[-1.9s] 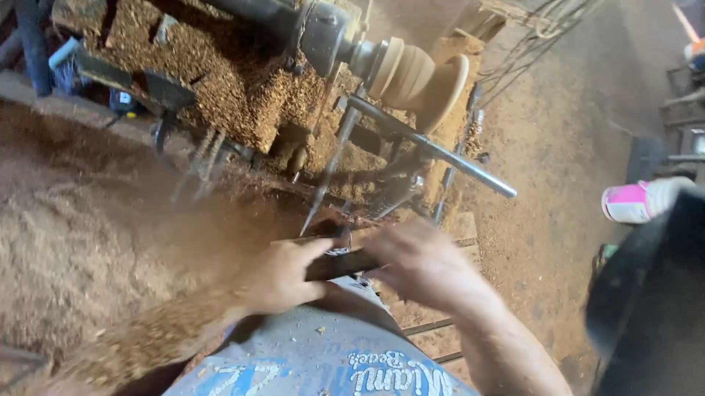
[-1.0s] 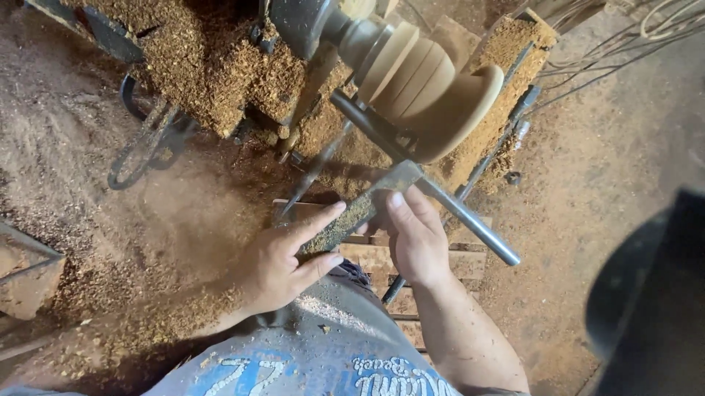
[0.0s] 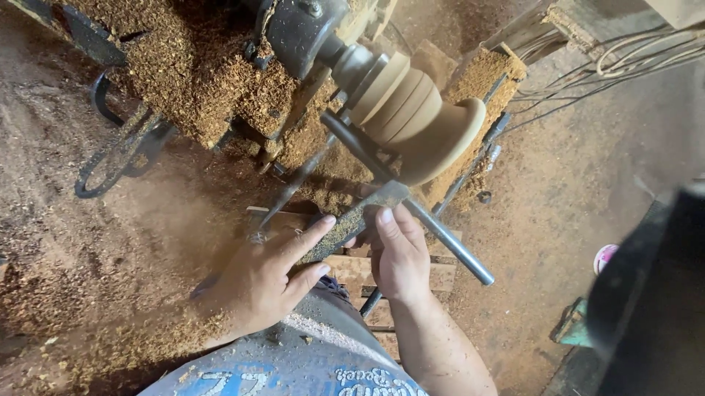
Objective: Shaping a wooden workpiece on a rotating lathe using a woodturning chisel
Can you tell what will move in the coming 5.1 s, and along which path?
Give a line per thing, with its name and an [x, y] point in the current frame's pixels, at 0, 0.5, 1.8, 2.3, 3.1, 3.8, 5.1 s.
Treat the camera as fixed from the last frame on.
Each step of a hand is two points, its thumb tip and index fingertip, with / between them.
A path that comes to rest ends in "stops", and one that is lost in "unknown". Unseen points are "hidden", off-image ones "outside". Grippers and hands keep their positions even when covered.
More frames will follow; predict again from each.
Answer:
flat metal woodturning chisel: [346, 227] [347, 224] [335, 207] [343, 217] [331, 186] [348, 215] [360, 220]
left hand: [326, 269]/[330, 215] [325, 265]/[330, 214] [309, 233]/[330, 189] [313, 249]/[331, 207] [302, 202]/[331, 168] [329, 261]/[337, 202] [337, 264]/[352, 205]
right hand: [382, 210]/[363, 189] [381, 210]/[363, 190] [377, 200]/[358, 196] [380, 203]/[359, 189] [375, 187]/[357, 188] [384, 202]/[368, 185] [393, 203]/[371, 189]

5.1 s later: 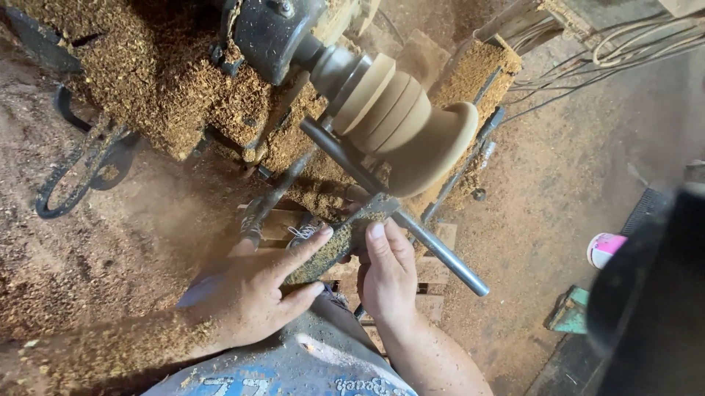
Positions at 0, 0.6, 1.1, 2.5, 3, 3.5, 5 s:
flat metal woodturning chisel: [339, 242] [317, 204] [310, 180] [319, 214] [316, 204] [312, 174] [317, 205]
left hand: [317, 289]/[331, 225] [281, 235]/[301, 216] [272, 215]/[264, 203] [293, 258]/[306, 201] [282, 233]/[306, 192] [270, 191]/[241, 185] [281, 236]/[312, 192]
right hand: [374, 225]/[351, 208] [355, 201]/[341, 217] [346, 188]/[324, 188] [354, 208]/[334, 204] [353, 205]/[332, 207] [348, 185]/[321, 186] [352, 206]/[327, 206]

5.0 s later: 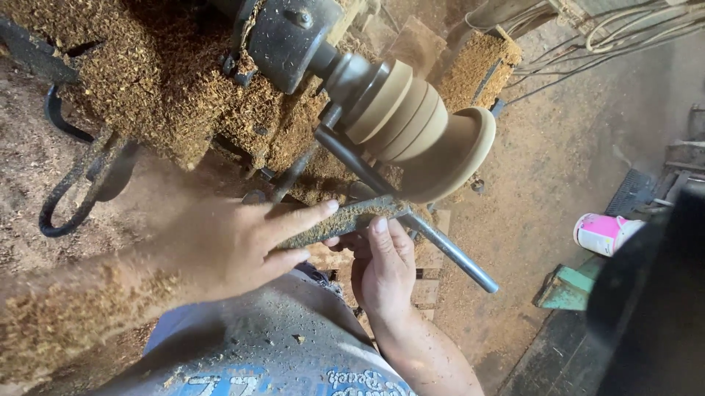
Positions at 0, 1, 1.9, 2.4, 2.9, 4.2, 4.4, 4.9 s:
flat metal woodturning chisel: [342, 222] [358, 250] [442, 294] [450, 277] [444, 273] [419, 280] [422, 280] [446, 275]
left hand: [307, 255]/[336, 209] [339, 299]/[334, 237] [434, 272]/[413, 298] [446, 247]/[432, 275] [442, 240]/[431, 269] [429, 237]/[381, 243] [430, 238]/[384, 246] [446, 242]/[430, 270]
right hand: [377, 222]/[352, 222] [388, 249]/[362, 247] [428, 335]/[460, 313] [438, 318]/[462, 286] [430, 316]/[454, 285] [384, 320]/[423, 290] [391, 321]/[431, 291] [425, 320]/[455, 285]

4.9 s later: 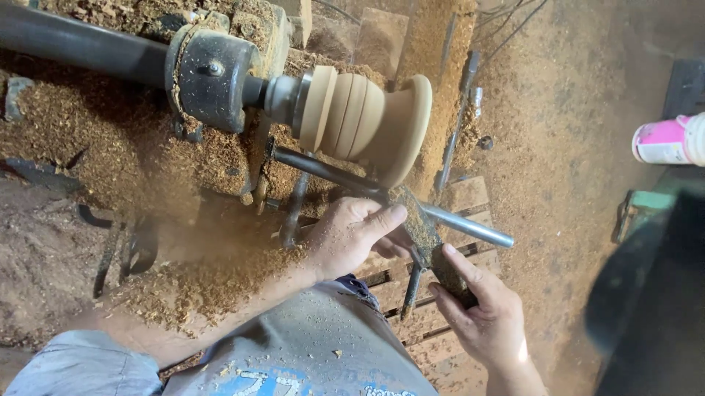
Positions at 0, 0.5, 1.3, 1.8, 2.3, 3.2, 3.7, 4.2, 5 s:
flat metal woodturning chisel: [430, 244] [441, 237] [430, 245] [411, 252] [394, 257] [416, 256] [424, 250] [414, 254] [386, 257]
left hand: [407, 213]/[405, 244] [410, 210]/[417, 238] [403, 214]/[377, 247] [394, 215]/[353, 238] [388, 215]/[341, 234] [395, 219]/[370, 247] [399, 216]/[365, 244] [397, 216]/[354, 240] [387, 214]/[341, 235]
right hand: [434, 292]/[448, 250] [454, 281]/[459, 239] [434, 293]/[448, 252] [404, 302]/[431, 261] [374, 306]/[408, 265] [414, 303]/[433, 257] [428, 297]/[442, 248] [408, 301]/[432, 255] [359, 304]/[405, 257]

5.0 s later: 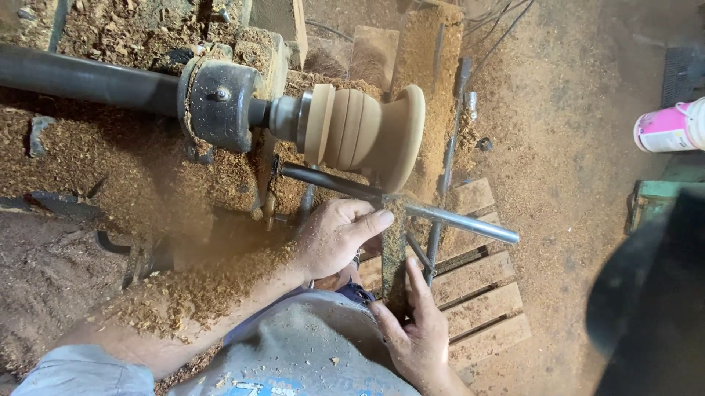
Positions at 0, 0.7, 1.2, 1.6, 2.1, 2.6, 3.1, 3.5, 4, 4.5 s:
flat metal woodturning chisel: [393, 257] [371, 283] [353, 273] [355, 273] [350, 264] [350, 260] [362, 265] [371, 268] [376, 267] [360, 259]
left hand: [391, 216]/[349, 238] [349, 315]/[369, 270] [352, 320]/[345, 266] [357, 315]/[348, 259] [348, 307]/[343, 250] [346, 306]/[342, 246] [366, 309]/[350, 250] [384, 307]/[366, 251] [393, 307]/[369, 253] [361, 303]/[352, 245]
right hand: [372, 307]/[413, 258] [353, 302]/[346, 289] [363, 255]/[349, 245] [372, 243]/[350, 225] [367, 239]/[346, 222] [365, 235]/[345, 222] [374, 235]/[361, 241] [385, 233]/[395, 259] [390, 234]/[390, 258] [374, 235]/[373, 255]

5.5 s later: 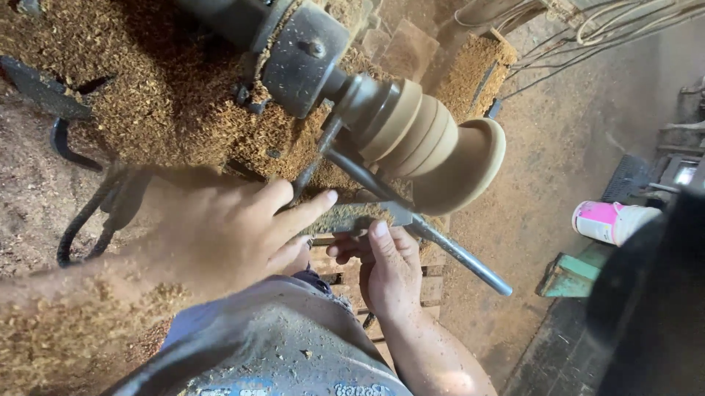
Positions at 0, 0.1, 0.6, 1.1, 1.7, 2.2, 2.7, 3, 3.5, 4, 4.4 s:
flat metal woodturning chisel: [342, 217] [336, 210] [337, 190] [345, 189] [348, 191] [346, 190] [341, 188] [343, 182] [340, 179] [341, 181] [338, 193]
left hand: [314, 247]/[331, 196] [310, 243]/[333, 188] [321, 217]/[307, 168] [326, 214]/[321, 161] [324, 208]/[319, 169] [311, 211]/[301, 187] [316, 207]/[313, 160] [320, 188]/[287, 166] [293, 177]/[281, 163] [311, 181]/[282, 167] [323, 205]/[273, 188]
right hand: [378, 224]/[349, 230] [375, 217]/[349, 219] [377, 207]/[352, 209] [380, 206]/[352, 213] [382, 207]/[352, 213] [380, 208]/[352, 213] [377, 205]/[350, 210] [378, 201]/[350, 208] [378, 200]/[359, 208] [378, 201]/[356, 204] [377, 207]/[355, 211]

